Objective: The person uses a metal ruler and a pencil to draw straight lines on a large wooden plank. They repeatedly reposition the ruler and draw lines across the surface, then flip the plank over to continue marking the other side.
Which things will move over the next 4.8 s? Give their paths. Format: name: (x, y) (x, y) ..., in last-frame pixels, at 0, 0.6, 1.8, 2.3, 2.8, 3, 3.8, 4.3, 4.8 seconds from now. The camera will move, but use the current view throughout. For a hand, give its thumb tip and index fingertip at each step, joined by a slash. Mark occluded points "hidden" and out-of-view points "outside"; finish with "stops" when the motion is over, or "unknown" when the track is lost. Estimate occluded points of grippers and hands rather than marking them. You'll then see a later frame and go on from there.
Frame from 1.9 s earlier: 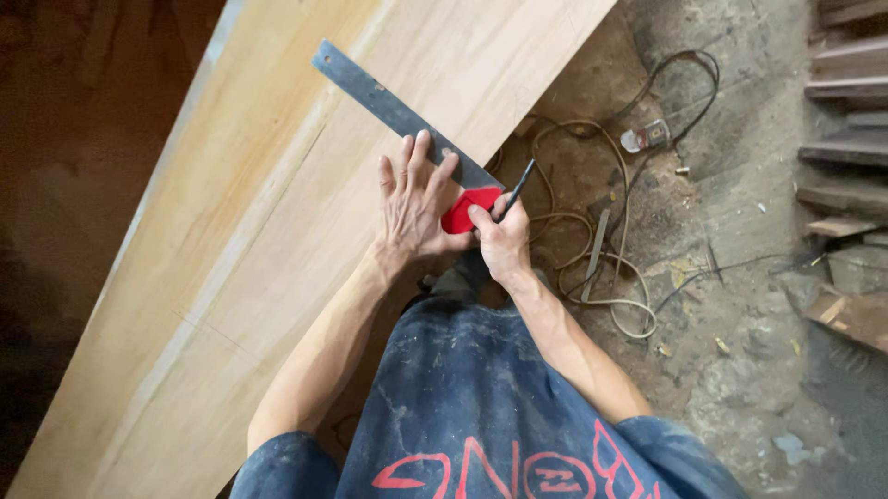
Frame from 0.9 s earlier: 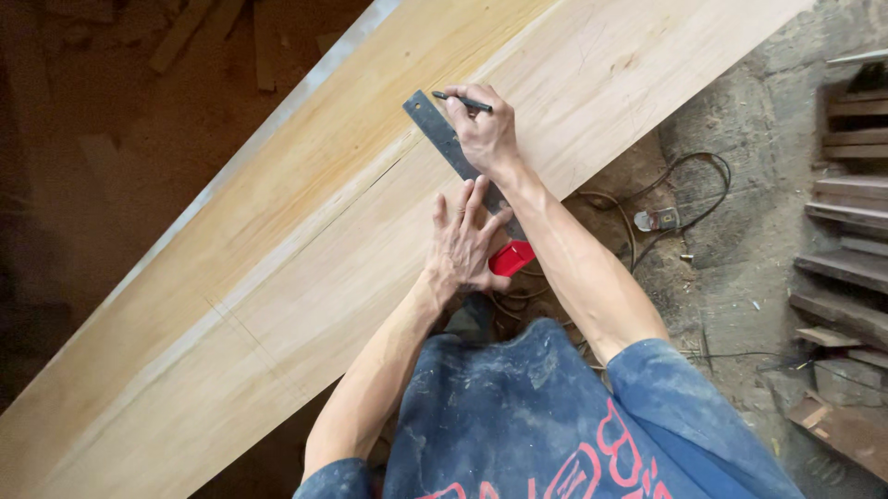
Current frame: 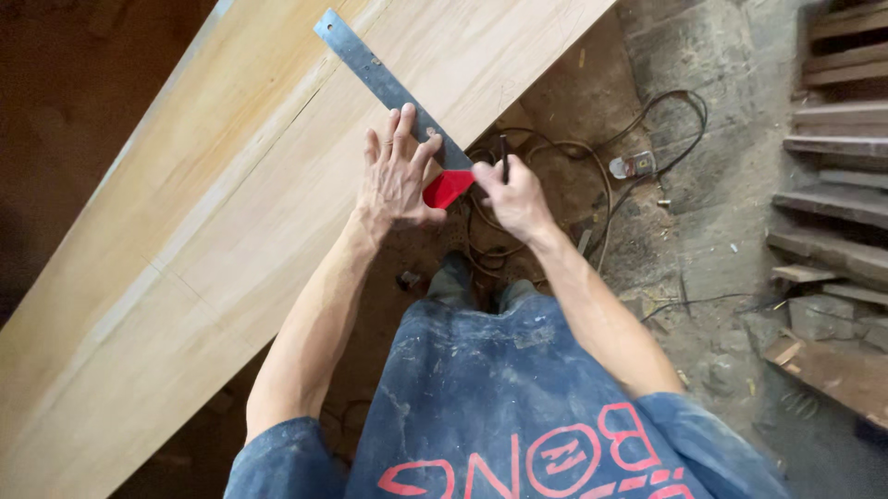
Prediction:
metal try square with red handle: (400, 100) (379, 120) (326, 34) (327, 36) (329, 39) (330, 38) (326, 27) (335, 23) (337, 27)
black pencil: (505, 161) (433, 196) (452, 49) (423, 37) (364, 11) outside outside (422, 20) (411, 22)
left hand: (439, 219)/(434, 139) (317, 156)/(301, 135) outside outside outside outside outside outside outside
right hand: (479, 167)/(488, 177) (391, 196)/(415, 208) (470, 25)/(449, 39) (428, 21)/(420, 26) (358, 7)/(361, 4) outside outside (417, 8)/(420, 16) (405, 10)/(411, 17)

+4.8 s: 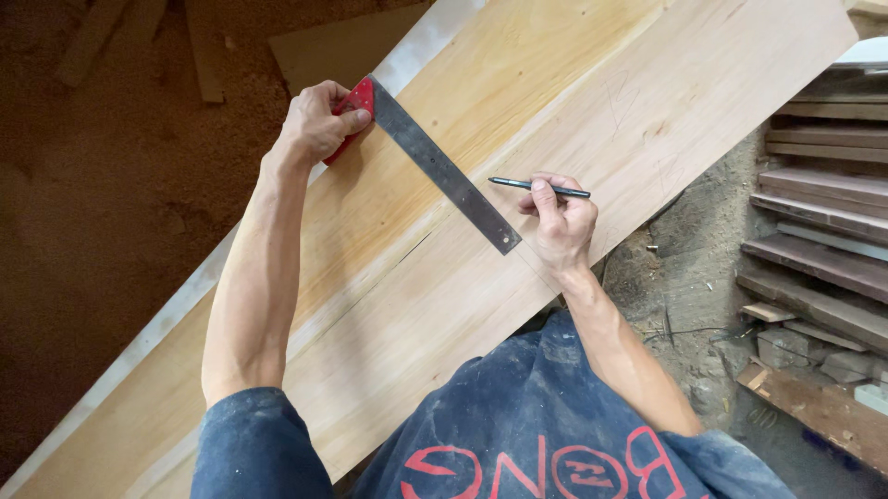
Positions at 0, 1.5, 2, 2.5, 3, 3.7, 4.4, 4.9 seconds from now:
metal try square with red handle: (431, 158) (547, 45) (807, 27) (773, 17) (777, 9) (777, 7) outside outside
black pencil: (540, 187) (717, 179) (842, 117) (834, 98) (826, 107) (821, 108) outside outside
left hand: (369, 118)/(352, 105) (597, 147)/(583, 134) (805, 159)/(837, 85) (769, 146)/(790, 77) (785, 138)/(801, 71) (789, 137)/(809, 70) (787, 144)/(799, 76) (789, 145)/(796, 78)
right hand: (539, 181)/(535, 178) (700, 170)/(677, 171) (797, 117)/(822, 134) (796, 94)/(814, 114) (790, 104)/(809, 108) (785, 105)/(806, 109) outside outside

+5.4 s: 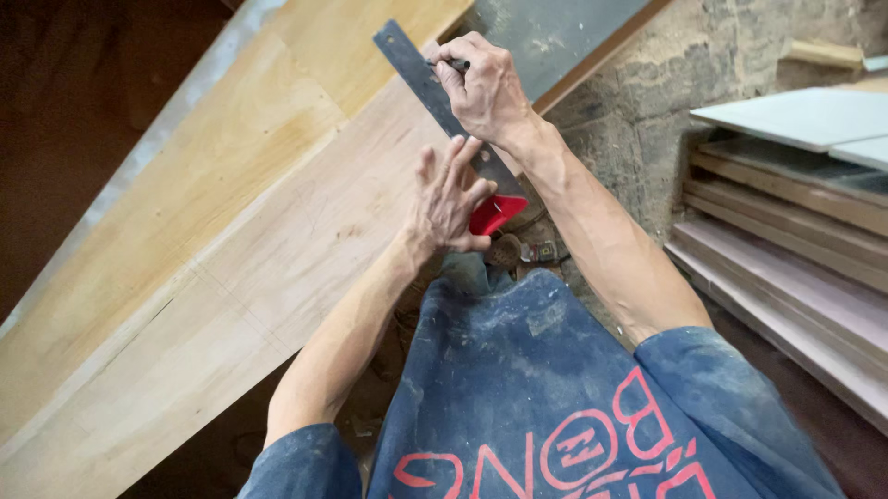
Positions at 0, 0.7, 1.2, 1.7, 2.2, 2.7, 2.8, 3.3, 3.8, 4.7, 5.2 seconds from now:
metal try square with red handle: (451, 121) (474, 123) (407, 31) (377, 25) (378, 24) (382, 30) (381, 30) (374, 35) (385, 34) (390, 24) (398, 25)
black pencil: (450, 64) (552, 224) (547, 92) (537, 65) (512, 15) outside outside outside outside outside outside
left hand: (487, 250)/(489, 186) (491, 230)/(505, 188) (333, 12)/outside outside outside outside outside outside outside outside outside
right hand: (441, 63)/(439, 58) (511, 208)/(536, 227) (498, 79)/(522, 102) (561, 17)/(529, 34) outside/(521, 6) outside outside outside outside outside outside

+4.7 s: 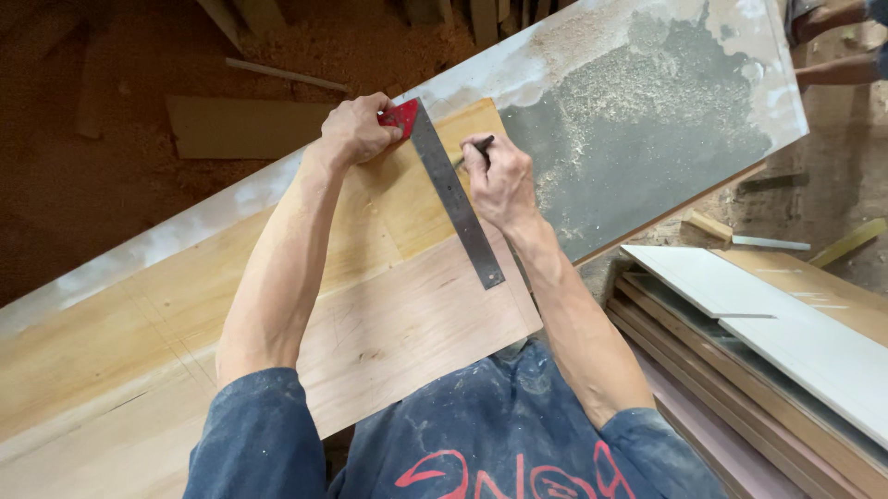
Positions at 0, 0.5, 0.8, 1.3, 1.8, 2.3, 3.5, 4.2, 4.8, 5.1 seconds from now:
metal try square with red handle: (447, 180) (453, 182) (450, 183) (451, 143) (464, 249) (487, 275) stops
black pencil: (475, 150) (550, 210) (480, 138) (602, 251) (535, 317) (537, 345) (540, 351) stops
left hand: (399, 134)/(392, 114) (402, 129)/(395, 113) (402, 130)/(392, 116) (387, 119)/(378, 111) (492, 330)/(490, 317) (488, 380)/(504, 328) (489, 374)/(507, 327) stops
right hand: (471, 153)/(469, 155) (552, 207)/(542, 202) (479, 136)/(472, 127) (611, 216)/(586, 233) (503, 316)/(527, 324) (508, 342)/(525, 351) (514, 344)/(529, 355) stops

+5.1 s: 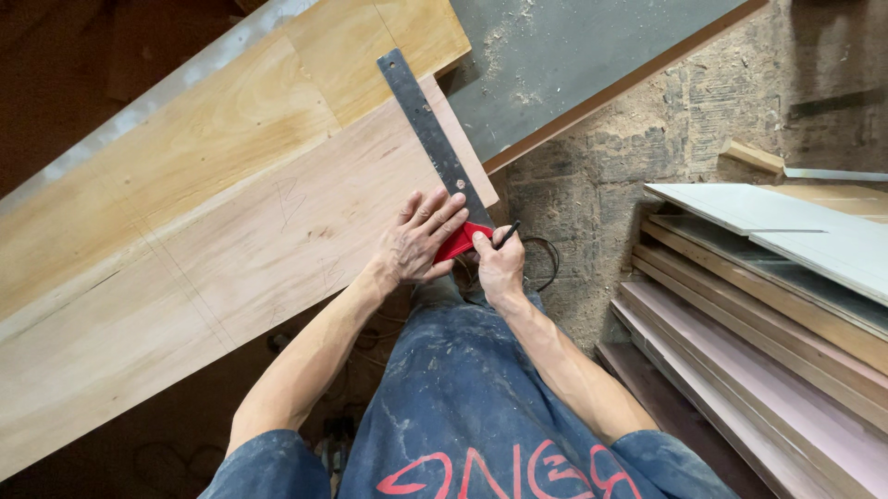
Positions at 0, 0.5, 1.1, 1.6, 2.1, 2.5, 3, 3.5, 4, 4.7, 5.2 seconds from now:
metal try square with red handle: (440, 148) (437, 148) (432, 145) (437, 143) (443, 145) (346, 16) outside outside outside outside outside
black pencil: (502, 238) (509, 170) (429, 62) (451, 118) (554, 212) (526, 85) (497, 71) (471, 64) (467, 61) outside (420, 25)
left hand: (451, 262)/(462, 208) (449, 263)/(462, 209) (452, 263)/(463, 210) (454, 263)/(463, 208) (455, 254)/(471, 228) (318, 20)/(320, 13) outside outside (324, 2)/outside (325, 6)/outside (333, 6)/outside
right hand: (478, 233)/(493, 241) (518, 166)/(507, 164) (430, 62)/(430, 54) (452, 122)/(450, 121) (559, 207)/(556, 201) (550, 62)/(538, 68) (515, 46)/(508, 54) (487, 49)/(481, 57) (482, 48)/(477, 55) outside (417, 5)/(426, 19)

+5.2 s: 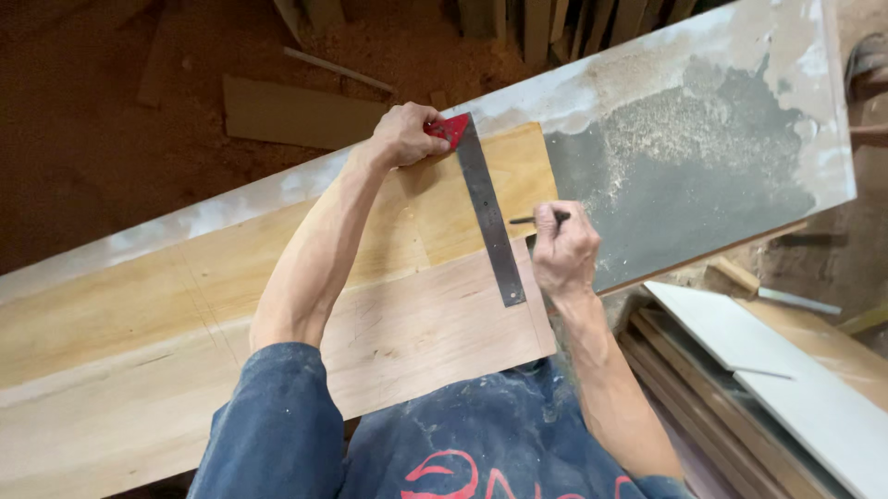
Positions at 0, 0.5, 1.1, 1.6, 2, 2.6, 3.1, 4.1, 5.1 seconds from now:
metal try square with red handle: (484, 198) (606, 204) (712, 296) stops
black pencil: (540, 218) (590, 165) (494, 165) (490, 138) (486, 150) (505, 281) (519, 384) (602, 299) hidden
large two-tone wooden plank: (215, 333) (215, 333) (234, 335) (259, 306) (221, 335) (224, 434) (261, 483) (260, 367) (297, 400)
left hand: (445, 150)/(441, 132) (533, 201)/(511, 175) (468, 327)/(446, 361) (499, 315)/(475, 336) (490, 319)/(473, 337) (502, 438)/(489, 452) outside (510, 403)/(513, 372) (531, 437)/(553, 423)
right hand: (543, 205)/(544, 211) (586, 170)/(594, 170) (493, 182)/(490, 149) (478, 175)/(485, 122) (487, 192)/(487, 135) (512, 314)/(510, 268) (521, 409)/(518, 383) (551, 318)/(593, 286) (553, 321)/(567, 303)

